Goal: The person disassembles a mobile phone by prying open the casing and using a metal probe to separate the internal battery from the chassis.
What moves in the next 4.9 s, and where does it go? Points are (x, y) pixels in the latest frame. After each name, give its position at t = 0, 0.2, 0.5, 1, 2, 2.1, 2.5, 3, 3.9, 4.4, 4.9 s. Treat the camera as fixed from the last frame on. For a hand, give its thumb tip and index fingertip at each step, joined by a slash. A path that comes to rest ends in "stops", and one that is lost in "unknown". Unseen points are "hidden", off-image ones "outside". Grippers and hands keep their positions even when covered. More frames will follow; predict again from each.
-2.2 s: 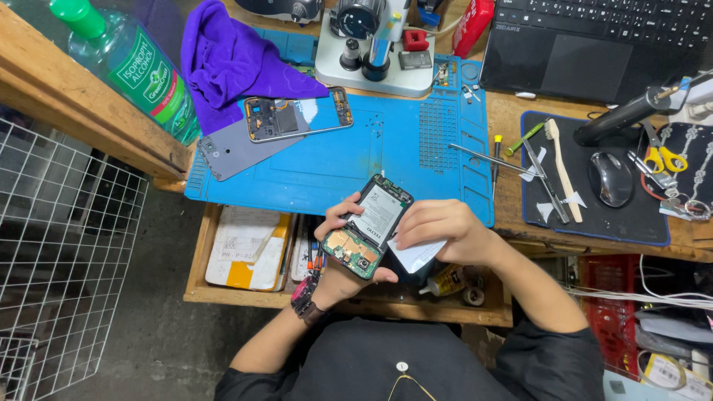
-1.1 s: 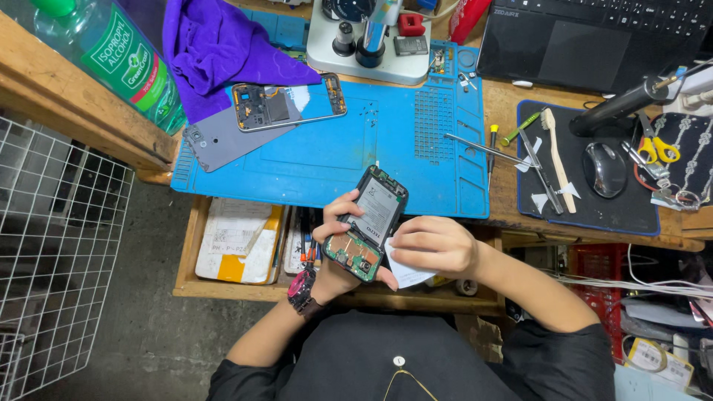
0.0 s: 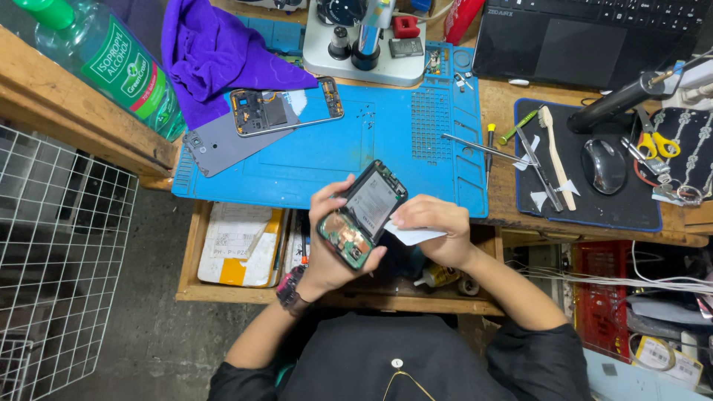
opened black phone with battery: (362, 216) (362, 205) (356, 182) (360, 168) (349, 163) (349, 163) (350, 162) (351, 163) (350, 165) (354, 168) (361, 173)
white plastic pry card: (413, 234) (425, 230) (453, 162) (445, 154) stops
left hand: (385, 252)/(345, 204) (369, 235)/(348, 185) (348, 214)/(340, 137) (340, 191)/(346, 121) (333, 178)/(336, 116) (333, 178)/(336, 116) (333, 179)/(336, 116) (334, 178)/(336, 115) (332, 178)/(336, 116) (334, 184)/(338, 118) (337, 188)/(341, 125)
right hand: (396, 231)/(398, 224) (422, 225)/(415, 214) (439, 170)/(458, 138) (431, 166)/(449, 116) (400, 196)/(388, 191) (402, 196)/(388, 192) (400, 198)/(389, 192) (399, 200)/(391, 194) (397, 198)/(386, 191) (399, 188)/(394, 158) (407, 192)/(400, 159)

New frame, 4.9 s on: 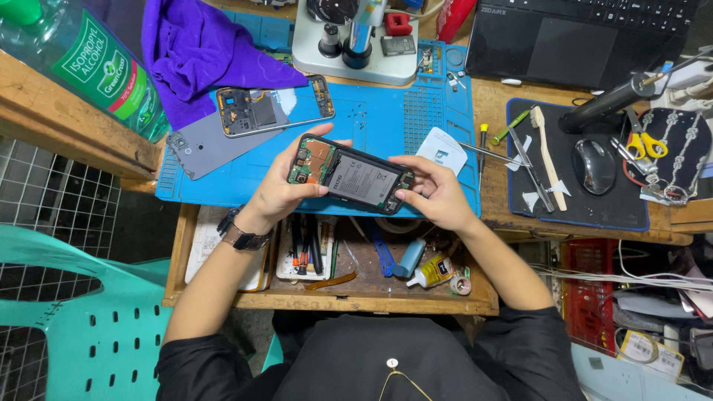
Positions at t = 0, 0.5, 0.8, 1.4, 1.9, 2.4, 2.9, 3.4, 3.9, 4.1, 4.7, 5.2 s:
opened black phone with battery: (351, 175) (363, 181) (366, 177) (362, 184) (366, 188) (362, 185) (363, 184) (375, 168) (390, 157) (390, 157) (365, 147) (372, 162)
white plastic pry card: (441, 151) (441, 151) (441, 151) (441, 151) (441, 151) (441, 151) (441, 151) (441, 151) (441, 151) (441, 151) (452, 152) (481, 139)
left hand: (326, 192)/(330, 126) (334, 192)/(326, 131) (338, 186)/(316, 127) (401, 202)/(392, 170) (415, 206)/(399, 191) (414, 201)/(402, 193) (391, 197)/(391, 166) (331, 172)/(335, 133) (353, 160)/(356, 142) (356, 154)/(359, 141) (331, 145)/(332, 135) (337, 155)/(338, 147)
right hand: (398, 194)/(391, 160) (414, 201)/(414, 166) (417, 193)/(417, 164) (408, 205)/(412, 181) (415, 205)/(417, 186) (413, 204)/(417, 186) (409, 194)/(412, 172) (422, 170)/(422, 144) (438, 154)/(435, 128) (433, 156)/(432, 130) (439, 167)/(451, 131) (470, 138)/(477, 131)

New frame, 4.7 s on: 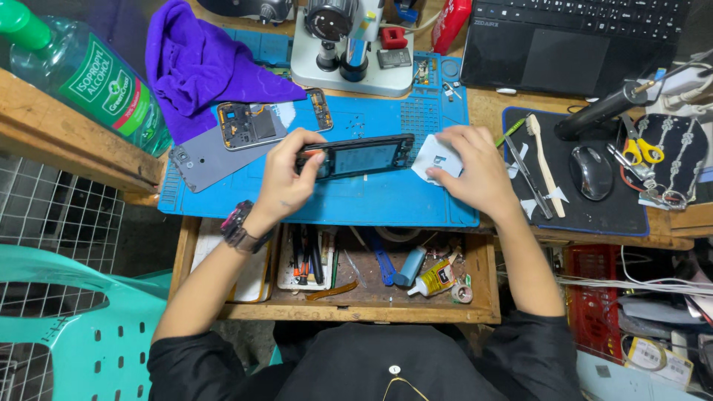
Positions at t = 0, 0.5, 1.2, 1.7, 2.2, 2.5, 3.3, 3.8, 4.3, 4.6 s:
opened black phone with battery: (355, 157) (363, 171) (359, 175) (360, 176) (360, 176) (361, 176) (359, 176) (359, 173) (359, 176) (370, 180)
white plastic pry card: (437, 159) (458, 145) (377, 186) (379, 187) (379, 188) (379, 190) (381, 178) (384, 154) (386, 173) (398, 187)
left hand: (322, 156)/(323, 146) (329, 165)/(330, 157) (328, 171)/(336, 160) (328, 172)/(336, 159) (328, 174)/(336, 161) (328, 174)/(335, 161) (327, 173)/(335, 159) (326, 170)/(332, 156) (359, 184)/(355, 157) (371, 177)/(380, 168)
right hand: (429, 174)/(439, 139) (457, 146)/(463, 138) (399, 177)/(393, 171) (400, 178)/(392, 171) (403, 177)/(398, 169) (402, 180)/(399, 174) (408, 171)/(396, 163) (405, 157)/(390, 149) (422, 171)/(399, 159) (422, 178)/(404, 164)

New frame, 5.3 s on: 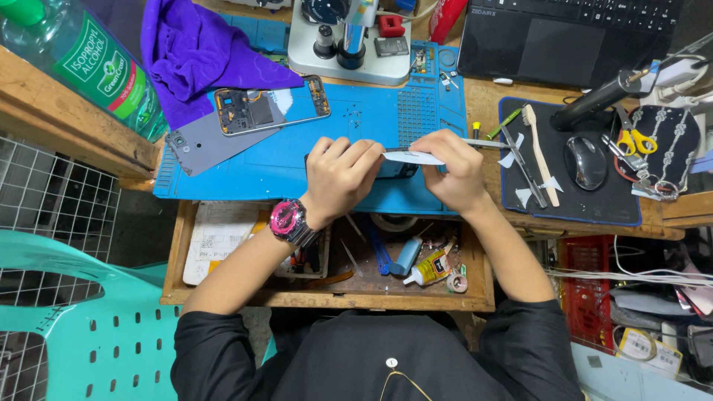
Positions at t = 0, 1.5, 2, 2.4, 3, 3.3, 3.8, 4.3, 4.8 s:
opened black phone with battery: (373, 166) (375, 166) (376, 166) (378, 162) (372, 153) (370, 140) (380, 176) (378, 182) (380, 184)
white plastic pry card: (412, 158) (412, 150) (410, 148) (416, 157) (521, 125) (518, 162) (490, 151) stops
flat metal probe: (481, 143) (481, 143) (481, 143) (481, 143) (481, 143) (481, 143) (471, 130) (543, 113) (471, 168)
left hand: (380, 156)/(379, 149) (376, 152)/(379, 146) (374, 155)/(379, 149) (378, 161)/(377, 141) (372, 157)/(354, 148) (369, 143)/(364, 135) (366, 142)/(394, 126) (365, 150)/(396, 161) (367, 159)/(399, 166)
right hand: (420, 152)/(415, 146) (415, 146)/(418, 141) (415, 146)/(418, 142) (416, 152)/(419, 149) (502, 151)/(503, 136) (525, 158)/(538, 149) (465, 141)/(467, 132) (527, 149)/(495, 154) (452, 207)/(461, 183)

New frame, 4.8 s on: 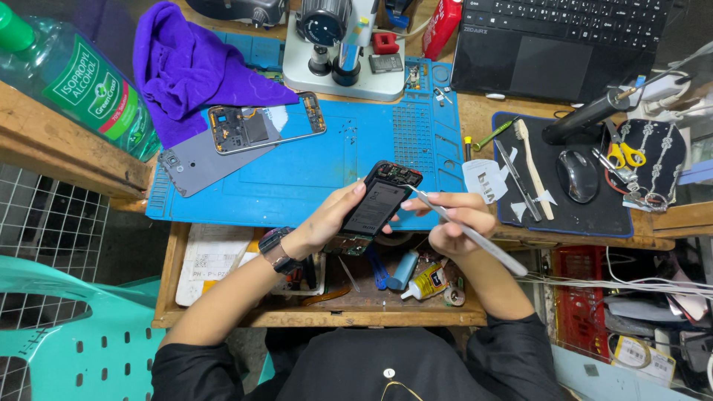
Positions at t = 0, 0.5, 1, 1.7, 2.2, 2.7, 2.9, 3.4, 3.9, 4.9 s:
flat metal probe: (467, 231) (431, 248) (442, 236) (420, 250) (431, 250) (409, 251) (423, 247) (455, 172) (451, 167) (420, 194)
left hand: (362, 183)/(393, 188) (367, 190)/(395, 193) (366, 190)/(395, 189) (365, 190)/(392, 189) (365, 189)/(393, 186) (368, 189)/(394, 194) (368, 190)/(393, 186) (368, 188)/(394, 180) (368, 186)/(393, 178) (356, 178)/(384, 167)
right hand: (446, 233)/(455, 209) (405, 250)/(421, 230) (420, 239)/(423, 214) (399, 243)/(413, 227) (408, 249)/(425, 232) (390, 246)/(408, 234) (407, 234)/(409, 214) (449, 172)/(436, 168) (446, 162)/(435, 163) (430, 171)/(425, 170)

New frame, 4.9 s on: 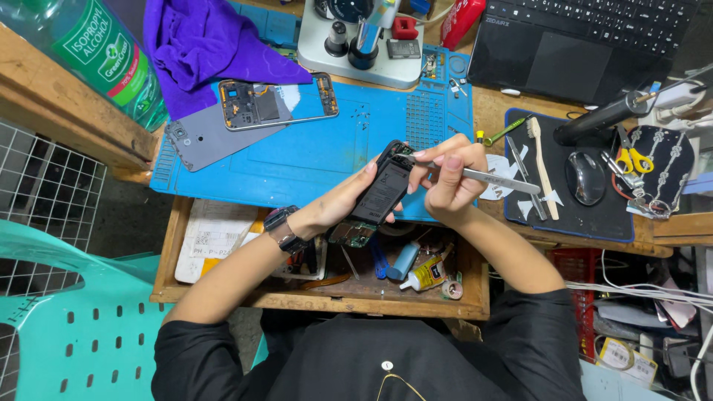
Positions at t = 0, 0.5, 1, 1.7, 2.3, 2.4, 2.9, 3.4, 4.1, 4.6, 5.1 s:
flat metal probe: (477, 175) (465, 123) (468, 107) (516, 202) (467, 194) (469, 190) (467, 194) (468, 204) (429, 169) (466, 177) (435, 165)
left hand: (371, 161)/(398, 152) (379, 165)/(404, 159) (379, 164)/(407, 163) (372, 161)/(401, 156) (376, 174)/(404, 166) (376, 174)/(404, 166) (377, 173)/(404, 166) (379, 174)/(405, 162) (382, 176)/(407, 166) (379, 169)/(403, 155) (380, 169)/(407, 159)
right hand: (452, 159)/(446, 158) (431, 123)/(426, 140) (435, 109)/(431, 127) (495, 193)/(490, 169) (443, 190)/(445, 170) (440, 187)/(448, 171) (432, 183)/(448, 174) (432, 182)/(447, 175) (427, 171)/(443, 165) (418, 165)/(443, 169) (424, 170)/(446, 162)

